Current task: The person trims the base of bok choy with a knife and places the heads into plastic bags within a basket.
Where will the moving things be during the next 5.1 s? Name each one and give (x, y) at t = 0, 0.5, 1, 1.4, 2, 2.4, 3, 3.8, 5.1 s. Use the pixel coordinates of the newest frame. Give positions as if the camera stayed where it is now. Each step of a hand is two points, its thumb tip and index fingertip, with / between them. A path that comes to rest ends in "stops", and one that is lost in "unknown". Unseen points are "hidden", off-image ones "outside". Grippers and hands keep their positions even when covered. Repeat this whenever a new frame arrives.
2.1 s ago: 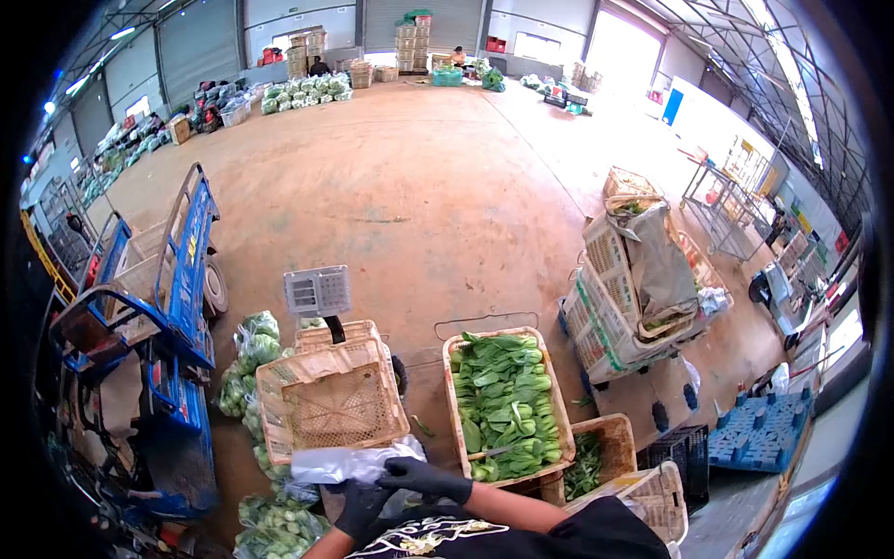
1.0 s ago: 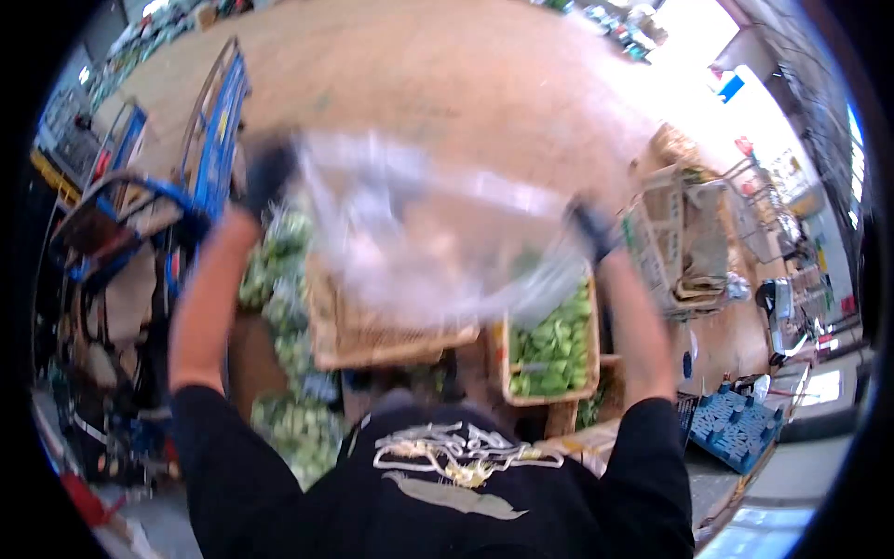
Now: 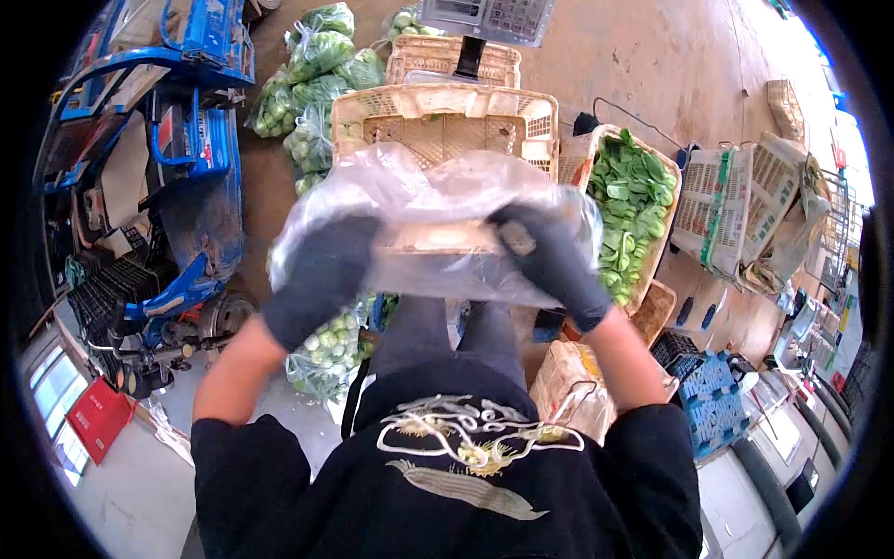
clear plastic bag: (436, 224) (438, 203) (502, 181) (498, 154) stops
bok choy head: hidden hidden (688, 213) (656, 226) (702, 226) (709, 207) (717, 216) (709, 197) (674, 281)
bok choy head: hidden hidden hidden (659, 211) (659, 211) (660, 211) (687, 226) (669, 191) (634, 266)
bok choy head: hidden hidden hidden (663, 195) (663, 195) (663, 195) (663, 195) (682, 215) (638, 284)
bok choy head: hidden hidden hidden (667, 179) (667, 179) (667, 179) (667, 179) (667, 179) (698, 271)
left hand: (368, 251)/(375, 228) (423, 149)/(425, 137) (511, 187)/(522, 189) (709, 257)/(712, 259) (677, 241)/(688, 221) (664, 233)/(663, 214) (679, 237)/(686, 234) (673, 209)/(669, 191) (623, 243)/(603, 238)
right hand: (504, 234)/(495, 223) (475, 177)/(468, 149) (595, 244)/(601, 227) (661, 237)/(655, 238) (682, 237)/(682, 231) (661, 209)/(656, 211) (690, 232)/(682, 227) (682, 221)/(694, 225) (702, 261)/(699, 255)

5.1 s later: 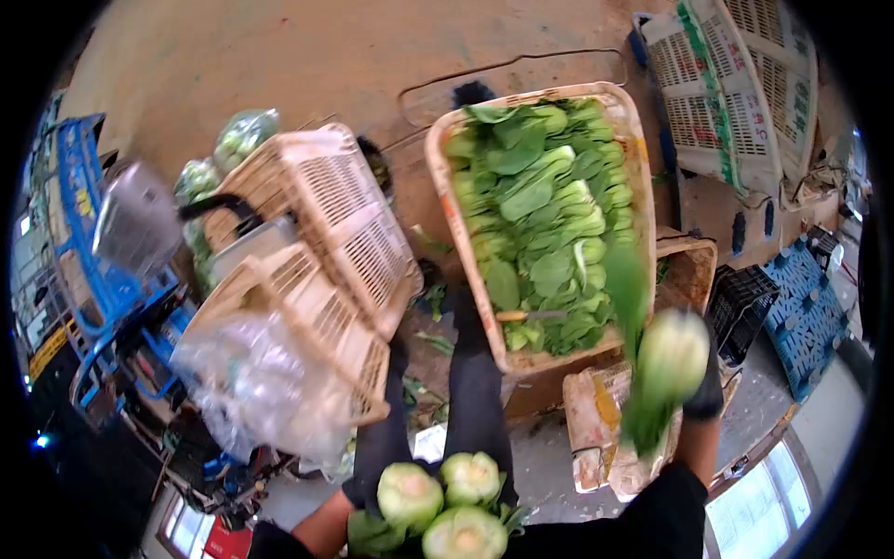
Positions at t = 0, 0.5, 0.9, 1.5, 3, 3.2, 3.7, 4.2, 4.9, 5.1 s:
clear plastic bag: (263, 384) (263, 384) (263, 384) (279, 371) stops
knife with orange handle: (531, 316) (531, 316) (531, 316) (531, 316) (531, 316) (531, 316) (531, 316) (531, 316) (558, 362) (591, 444)
bok choy head: (464, 535) (241, 513) (279, 371) (265, 350) hidden hidden hidden hidden hidden hidden
bok choy head: (408, 496) (220, 512) (264, 365) (248, 338) hidden hidden hidden hidden hidden hidden
bok choy head: (472, 479) (257, 496) (289, 363) (282, 349) hidden hidden hidden hidden hidden hidden
bok choy head: (666, 363) (301, 508) (308, 371) (307, 357) hidden hidden hidden hidden hidden hidden
bok choy head: hidden hidden hidden hidden (548, 317) (526, 309) (546, 354) (516, 448) (503, 455) (506, 479)
bok choy head: hidden hidden hidden hidden (596, 200) (574, 194) (589, 254) (531, 386) (508, 384) (522, 405)
left hand: (404, 447)/(408, 414) (206, 495)/(223, 483) (289, 324)/(296, 295) (226, 449)/(231, 438) (556, 335)/(551, 297) (540, 323)/(529, 277) (536, 368)/(557, 317) (509, 453)/(531, 420) (491, 458)/(517, 422) (489, 486)/(528, 446)
right hand: (670, 345)/(675, 308) (299, 496)/(301, 464) (338, 352)/(336, 334) (300, 365)/(310, 345) (623, 214)/(623, 207) (569, 189)/(584, 188) (580, 277)/(612, 232) (568, 401)/(560, 354) (539, 371)/(538, 371) (567, 444)/(576, 427)

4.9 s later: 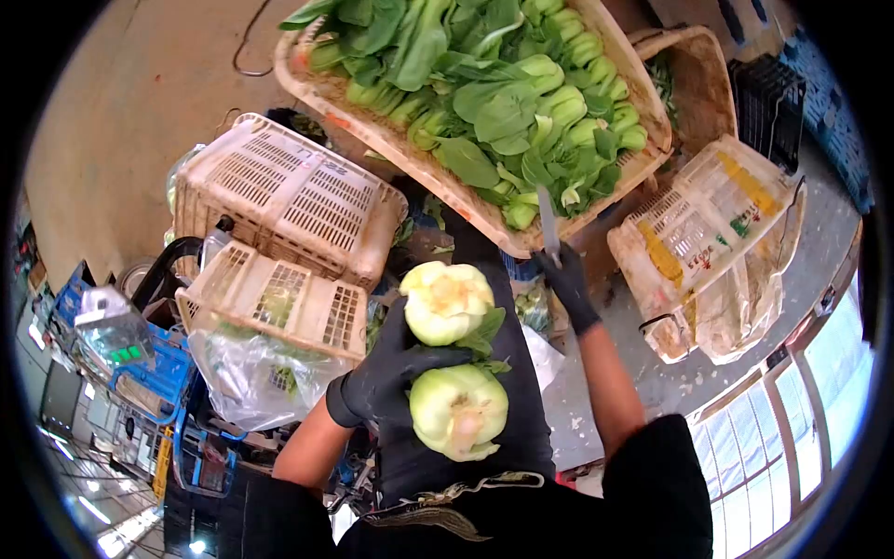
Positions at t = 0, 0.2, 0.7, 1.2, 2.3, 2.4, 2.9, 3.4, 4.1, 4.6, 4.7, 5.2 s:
knife with orange handle: (550, 231) (593, 365) (480, 440) (512, 396) (515, 213) (521, 182) stops
bok choy head: (458, 411) (455, 455) (447, 502) (470, 489) (463, 458) (457, 434) (440, 391) (463, 339) (419, 424) (263, 465) (250, 481) (487, 486)
bok choy head: (446, 302) (451, 335) (451, 407) (473, 400) (454, 363) (440, 340) (405, 286) (470, 159) (473, 386) (290, 380) (262, 388) (533, 442)
bok choy head: (559, 112) (559, 112) (559, 112) (559, 112) (559, 112) (559, 112) (569, 118) (591, 383) (524, 461) (513, 477) (519, 474) (536, 511)
left hand: (445, 417)/(467, 358) (436, 464)/(473, 400) (442, 500)/(448, 388) (457, 471)/(489, 435) (463, 431)/(479, 379) (459, 400)/(463, 337) (437, 333)/(437, 279) (436, 388)/(482, 247) (403, 434)/(426, 391) (271, 431)/(242, 410) (276, 463)/(242, 423) (467, 518)/(513, 455)
right hand: (535, 250)/(538, 249) (568, 367)/(574, 337) (529, 428)/(525, 405) (533, 390)/(542, 371) (522, 221)/(528, 204) (544, 162)/(568, 144) (569, 111)/(610, 106) (579, 426)/(624, 326) (536, 474)/(523, 431) (549, 463)/(550, 438) (566, 455)/(562, 426) (557, 484)/(561, 467)

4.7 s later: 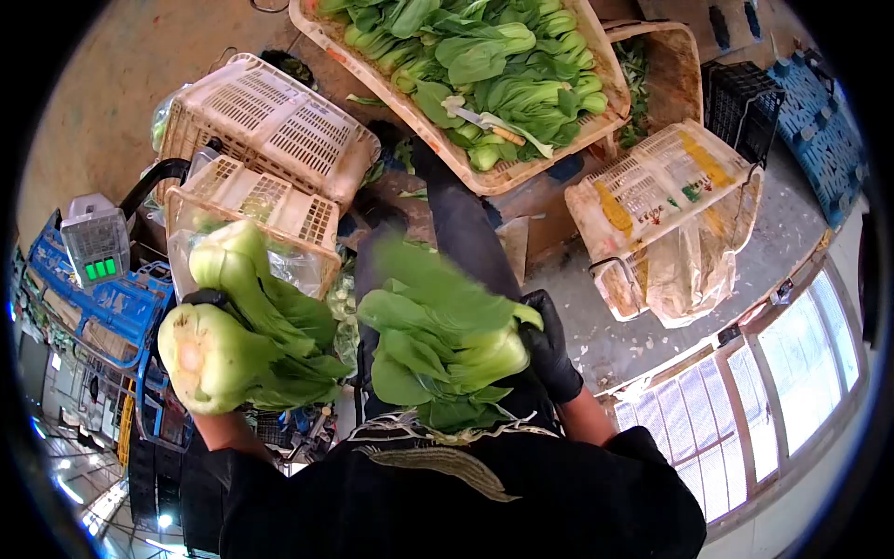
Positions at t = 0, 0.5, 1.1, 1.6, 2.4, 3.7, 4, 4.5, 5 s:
clear plastic bag: (244, 263) (244, 263) (244, 263) (244, 263) (244, 263) (244, 263) (244, 263) (244, 263) (230, 325)
bok choy head: (217, 359) (450, 346) (420, 302) (366, 464) (334, 515) (290, 476) (224, 438) (233, 325) (226, 306)
bok choy head: (240, 268) (488, 313) (454, 291) (426, 391) (392, 475) (263, 426) (196, 416) (216, 321) hidden
bok choy head: (475, 352) (496, 381) (470, 327) (443, 452) (419, 501) hidden hidden hidden hidden
bok choy head: (506, 42) (506, 42) (511, 42) (523, 281) (407, 493) (298, 481) (208, 455) (208, 330) hidden
left hand: (245, 340)/(219, 295) (427, 387)/(469, 326) (415, 365)/(448, 309) (378, 425)/(400, 367) (379, 463)/(409, 420) (257, 441)/(270, 431) (253, 459)/(221, 424) (244, 315)/(233, 299) (235, 360)/(232, 379)
right hand: (519, 330)/(514, 305) (512, 344)/(514, 325) (510, 35)/(523, 42) (538, 305)/(574, 223) (455, 481)/(450, 414) (325, 471)/(296, 398) (214, 441)/(212, 404) (207, 348)/(207, 329) (228, 312)/(210, 296)

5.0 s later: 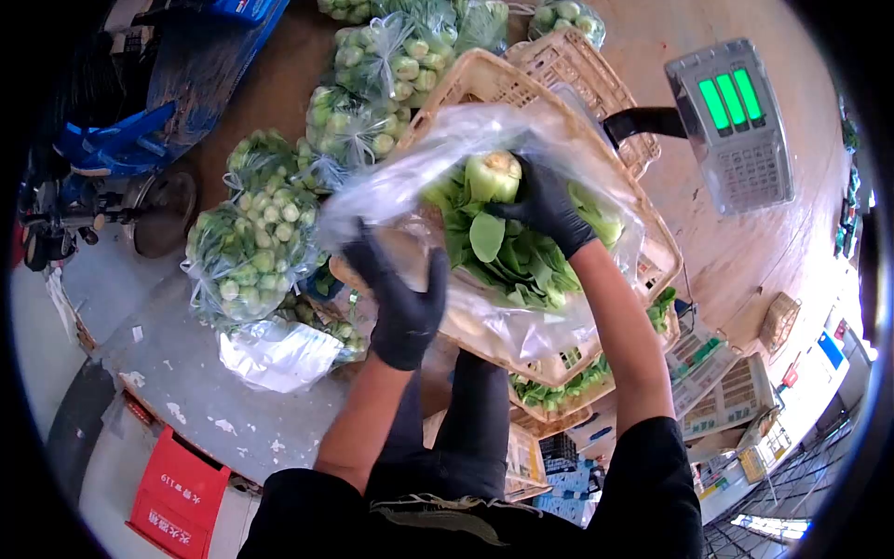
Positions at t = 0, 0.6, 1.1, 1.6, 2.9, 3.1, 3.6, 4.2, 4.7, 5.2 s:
clear plastic bag: (489, 231) (536, 267) (597, 306) stops
bok choy head: (489, 196) (487, 260) (662, 405) hidden hidden hidden hidden hidden hidden hidden
bok choy head: hidden hidden hidden (567, 392) (566, 392) (575, 406) (608, 435) (585, 460) (604, 467) (645, 494)
bok choy head: hidden hidden hidden hidden (538, 394) (555, 410) (587, 457) (593, 476) (599, 499) (630, 524)
bok choy head: (631, 328) (631, 328) (631, 328) (631, 328) (631, 328) (631, 328) (631, 328) (634, 327) (635, 395) (604, 476)
left hand: (434, 254)/(357, 222) (530, 357)/(497, 330) (608, 455)/(617, 441) (576, 411)/(582, 404) (557, 394)/(570, 386) (565, 404)/(581, 398) (605, 447)/(605, 418) (577, 449)/(562, 427) (592, 455)/(581, 445) (630, 473)/(635, 451)
right hand: (492, 210)/(509, 157) (431, 264)/(424, 231) (591, 411)/(590, 406) (557, 400)/(562, 403) (549, 394)/(544, 393) (556, 407)/(554, 412) (589, 463)/(586, 448) (642, 344)/(652, 334) (639, 412)/(664, 393) (642, 492)/(652, 463)

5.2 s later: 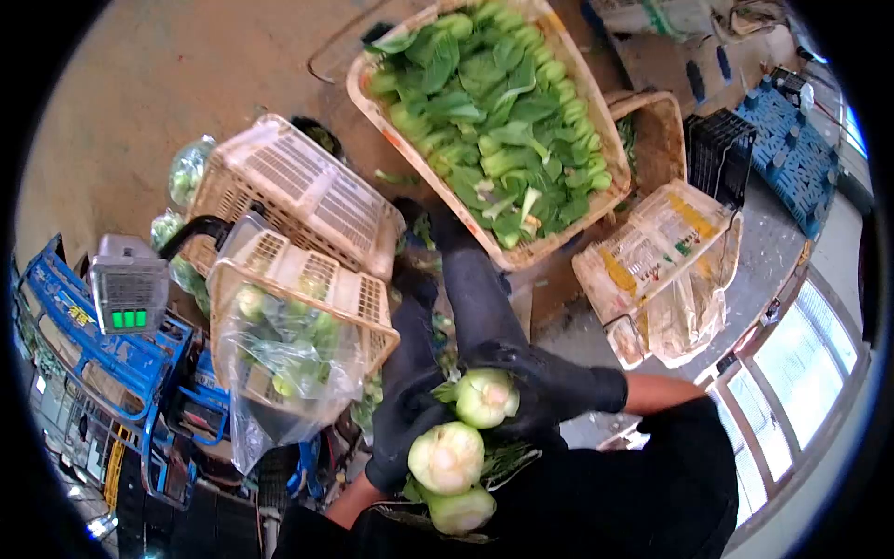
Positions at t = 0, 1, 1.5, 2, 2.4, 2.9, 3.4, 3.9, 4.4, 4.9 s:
clear plastic bag: (286, 363) (286, 363) (286, 363) (286, 363) (286, 363) (262, 390) (245, 409) (272, 371) stops
bok choy head: (447, 457) (330, 367) (319, 500) (298, 531) (267, 429) (251, 416) (250, 416) (250, 404) hidden hidden
bok choy head: (460, 507) (403, 530) (381, 537) hidden hidden hidden hidden hidden hidden hidden
bok choy head: (485, 397) (391, 352) (360, 433) (290, 480) (262, 395) hidden hidden hidden hidden hidden
bok choy head: (447, 31) (445, 35) (342, 527) (284, 516) (251, 411) (230, 396) (233, 396) (243, 385) hidden hidden
left hand: (445, 412)/(428, 372) (366, 323)/(348, 301) (343, 451)/(329, 430) (306, 492)/(307, 486) (279, 414)/(280, 402) (241, 432)/(236, 429) (223, 472)/(216, 464) (214, 472)/(201, 460) (512, 237)/(502, 221) (542, 216)/(539, 192)
right hand: (494, 430)/(465, 367) (445, 25)/(469, 30) (453, 534)/(391, 421) (270, 520)/(260, 482) (233, 418)/(229, 403) (263, 403)/(235, 396) (271, 407)/(239, 404) (347, 410)/(327, 385) (603, 173)/(611, 173) (590, 187)/(603, 177)

